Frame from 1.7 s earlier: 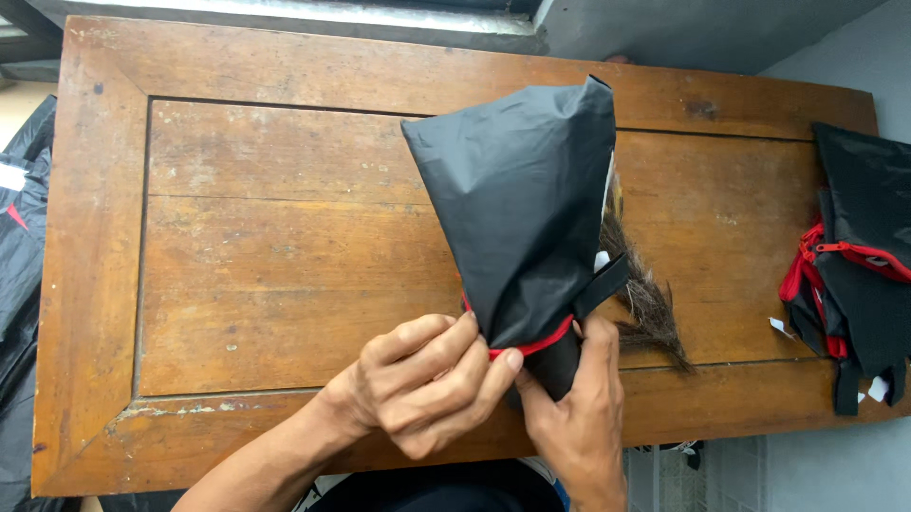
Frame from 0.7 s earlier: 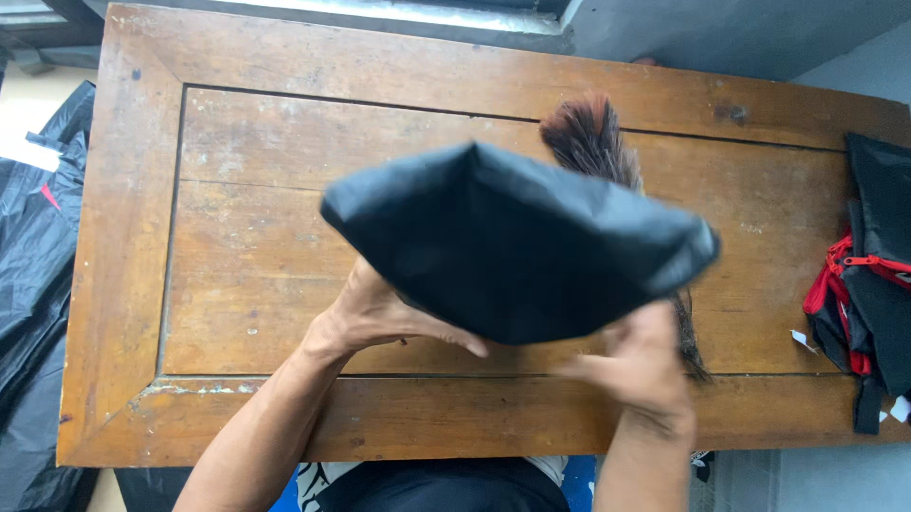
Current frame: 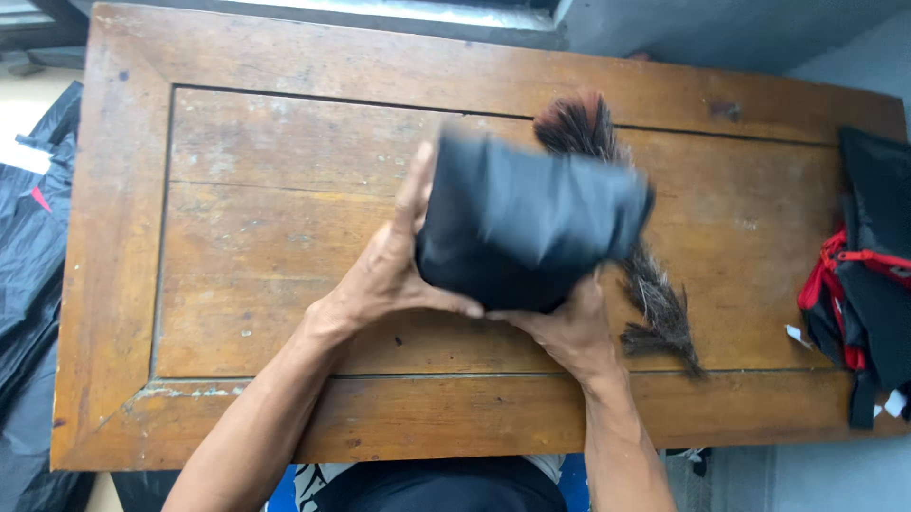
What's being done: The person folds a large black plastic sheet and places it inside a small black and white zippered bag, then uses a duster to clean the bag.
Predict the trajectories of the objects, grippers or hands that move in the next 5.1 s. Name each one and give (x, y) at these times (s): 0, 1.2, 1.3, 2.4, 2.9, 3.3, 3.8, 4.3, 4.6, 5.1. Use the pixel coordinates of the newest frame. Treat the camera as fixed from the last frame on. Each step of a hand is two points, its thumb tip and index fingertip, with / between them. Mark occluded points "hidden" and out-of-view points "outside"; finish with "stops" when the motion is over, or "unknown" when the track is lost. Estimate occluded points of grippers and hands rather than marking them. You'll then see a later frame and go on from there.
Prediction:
black zippered bag with white VISION stripe: (524, 225) (489, 193) (483, 201) (492, 153) (490, 161) (475, 175) (499, 203) (479, 169) (471, 174) (474, 176)
folded black plastic sheet: hidden (513, 143) (520, 139) (499, 137) (468, 132) (481, 126) (499, 160) (502, 114) (514, 134) (521, 124)
left hand: (481, 306)/(417, 147) (445, 103)/(462, 84) (437, 90)/(463, 82) (475, 190)/(477, 133) (478, 208)/(469, 87) (463, 204)/(478, 123) (498, 183)/(522, 148) (460, 114)/(476, 95) (464, 128)/(490, 117) (441, 100)/(461, 110)
right hand: (501, 307)/(557, 229) (547, 203)/(554, 137) (534, 223)/(558, 132) (552, 161)/(527, 133) (502, 181)/(497, 132) (484, 186)/(460, 135) (499, 207)/(497, 170) (509, 173)/(525, 122) (498, 170)/(502, 149) (544, 167)/(570, 127)

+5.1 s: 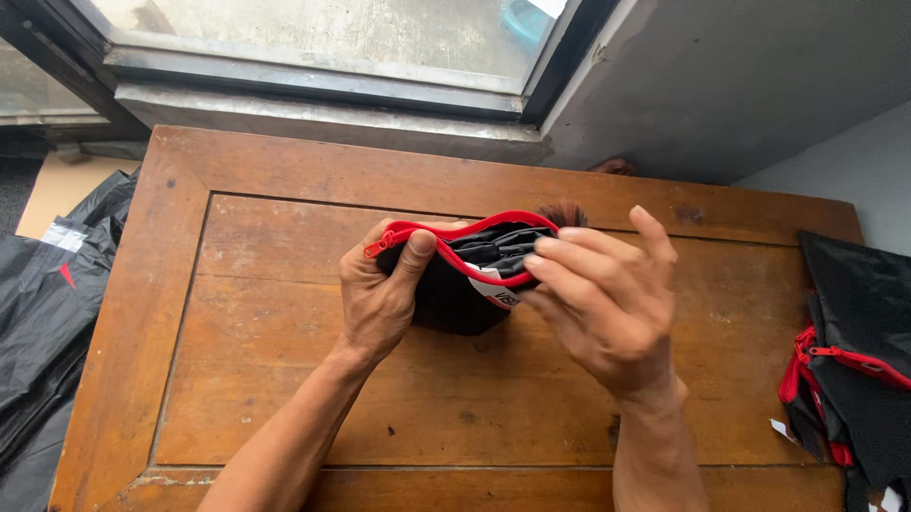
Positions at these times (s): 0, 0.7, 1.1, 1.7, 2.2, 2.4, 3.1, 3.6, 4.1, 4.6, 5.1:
black zippered bag with white VISION stripe: (455, 292) (551, 299) (554, 297) (549, 307) (541, 295) (510, 293) (492, 303) (477, 286) (490, 302) (481, 300) (483, 299)
folded black plastic sheet: (494, 250) (580, 278) (592, 283) (592, 292) (606, 247) (558, 263) (530, 284) (524, 246) (553, 255) (531, 261) (528, 271)
left hand: (428, 234)/(445, 236) (512, 316)/(521, 264) (522, 323)/(504, 252) (539, 350)/(527, 339) (505, 310)/(492, 304) (476, 298)/(460, 279) (498, 320)/(504, 270) (490, 311)/(486, 240) (512, 333)/(513, 262) (481, 288)/(489, 261) (494, 295)/(497, 255)
right hand: (512, 288)/(531, 260) (528, 337)/(506, 319) (543, 326)/(513, 312) (552, 333)/(565, 340) (569, 275)/(580, 280) (545, 320)/(548, 277) (529, 307)/(536, 295) (506, 294)/(514, 259) (525, 306)/(511, 309) (532, 292)/(598, 211) (534, 293)/(551, 256)

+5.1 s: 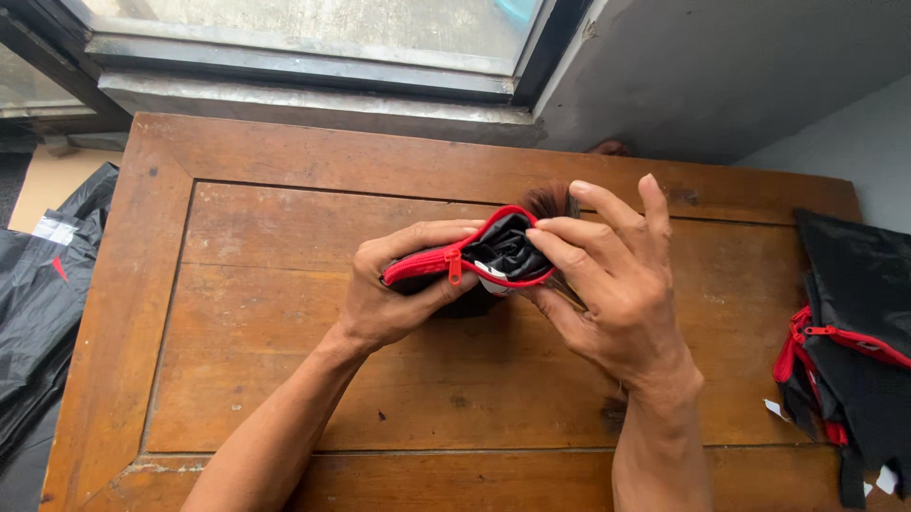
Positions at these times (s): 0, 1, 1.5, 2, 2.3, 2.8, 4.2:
black zippered bag with white VISION stripe: (463, 280) (413, 358) (438, 273) (479, 292) (473, 299) (470, 288) (459, 282)
folded black plastic sheet: (508, 250) (449, 340) (485, 355) (485, 342) (476, 366) (466, 333) (464, 267)
left hand: (474, 276)/(477, 235) (440, 286)/(441, 294) (497, 310)/(492, 306) (507, 335)/(492, 299) (456, 340)/(459, 322) (472, 314)/(454, 283) (468, 307)/(457, 291)
right hand: (515, 273)/(530, 234) (491, 308)/(494, 275) (503, 320)/(503, 312) (507, 317)/(510, 307) (489, 346)/(489, 338) (501, 318)/(509, 317) (483, 307)/(462, 293)

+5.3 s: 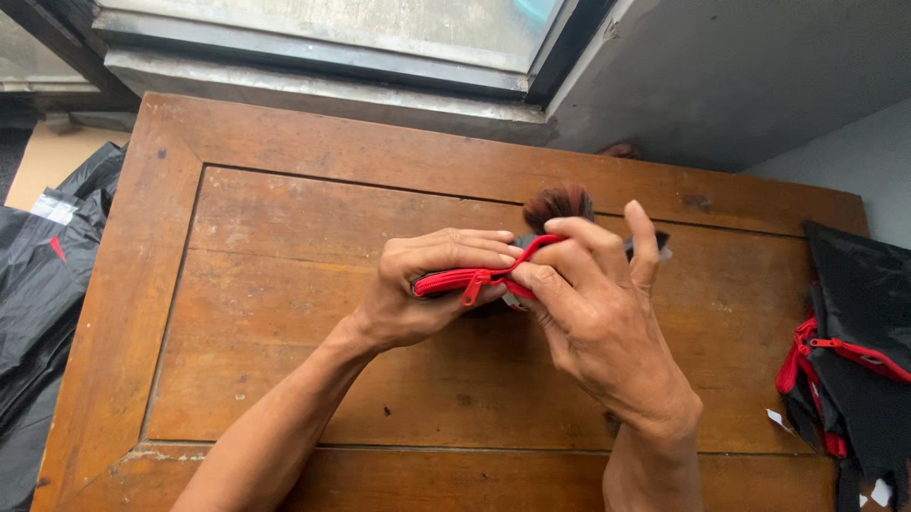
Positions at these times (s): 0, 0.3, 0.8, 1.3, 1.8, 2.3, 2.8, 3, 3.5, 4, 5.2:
black zippered bag with white VISION stripe: (491, 284) (499, 278) (491, 277) (507, 268) (525, 273) (534, 273) (488, 312) (499, 330) (499, 317) (474, 290) (440, 301)
folded black plastic sheet: (539, 247) (552, 241) (553, 238) (554, 235) (575, 233) hidden hidden hidden hidden hidden hidden
brown feather duster: (559, 208) (559, 208) (559, 208) (559, 208) (559, 208) (559, 208) (559, 208) (559, 208) (559, 208) (622, 309) (480, 357)
left hand: (502, 291)/(506, 262) (502, 275)/(505, 253) (509, 273)/(506, 248) (504, 279)/(510, 253) (525, 287)/(529, 259) (520, 278)/(528, 253) (493, 248)/(477, 218) (512, 295)/(464, 213) (497, 334)/(473, 285) (452, 278)/(442, 246) (387, 233)/(424, 224)
right hand: (532, 282)/(514, 274) (540, 272)/(531, 253) (499, 283)/(524, 252) (513, 293)/(523, 288) (565, 263)/(568, 265) (624, 221)/(633, 231) (568, 267)/(543, 265) (558, 261)/(540, 284) (508, 349)/(530, 275) (574, 307)/(625, 266) (487, 426)/(506, 356)

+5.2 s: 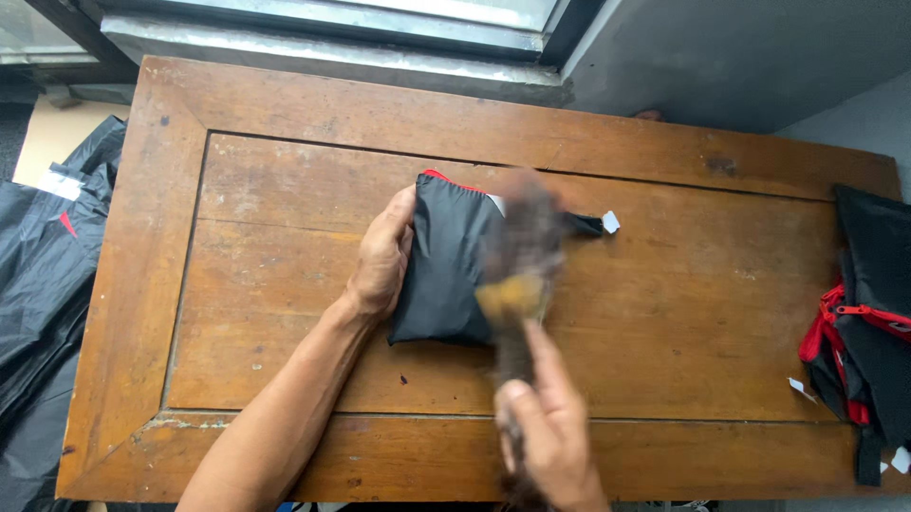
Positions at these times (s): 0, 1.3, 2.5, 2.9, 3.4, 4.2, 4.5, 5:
black zippered bag with white VISION stripe: (463, 266) (465, 272) (490, 276) (483, 271) (494, 267) (480, 270) stops
brown feather duster: (515, 316) (508, 349) (606, 308) (535, 336) (435, 361) (531, 292) (521, 308) (553, 328)
left hand: (408, 195)/(445, 186) (386, 188)/(435, 173) (484, 305)/(421, 168) (414, 202)/(467, 204) (385, 209)/(436, 208) (380, 212)/(453, 199) (381, 211)/(443, 196) (377, 210)/(453, 204)
right hand: (514, 390)/(532, 321) (530, 417)/(536, 359) (551, 349)/(633, 313) (515, 410)/(532, 352) (474, 432)/(466, 367) (543, 346)/(542, 303) (556, 377)/(552, 325) (524, 409)/(544, 360)

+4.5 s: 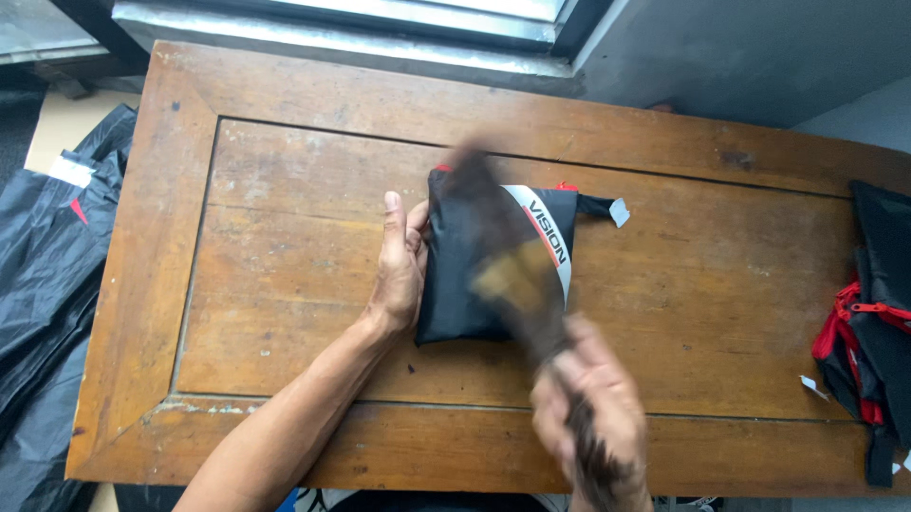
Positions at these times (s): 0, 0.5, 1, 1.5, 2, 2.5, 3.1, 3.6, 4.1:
black zippered bag with white VISION stripe: (491, 263) (494, 257) (495, 263) (500, 262) (496, 263) (497, 264) (517, 283) (490, 280) (518, 309)
brown feather duster: (530, 299) (562, 319) (485, 337) (428, 360) (539, 327) (523, 328) (625, 306) (655, 323) (597, 312)
left hand: (389, 199)/(451, 186) (386, 198)/(461, 195) (386, 196)/(462, 196) (394, 194)/(443, 220) (477, 244)/(462, 201) (476, 241)/(460, 202) (469, 227)/(476, 209) (453, 228)/(479, 224) (463, 240)/(494, 206)
right hand: (564, 368)/(561, 316) (532, 400)/(552, 351) (484, 410)/(491, 358) (464, 437)/(461, 374) (561, 390)/(555, 356) (557, 390)/(555, 346) (588, 388)/(616, 330) (576, 421)/(630, 354) (511, 400)/(566, 364)

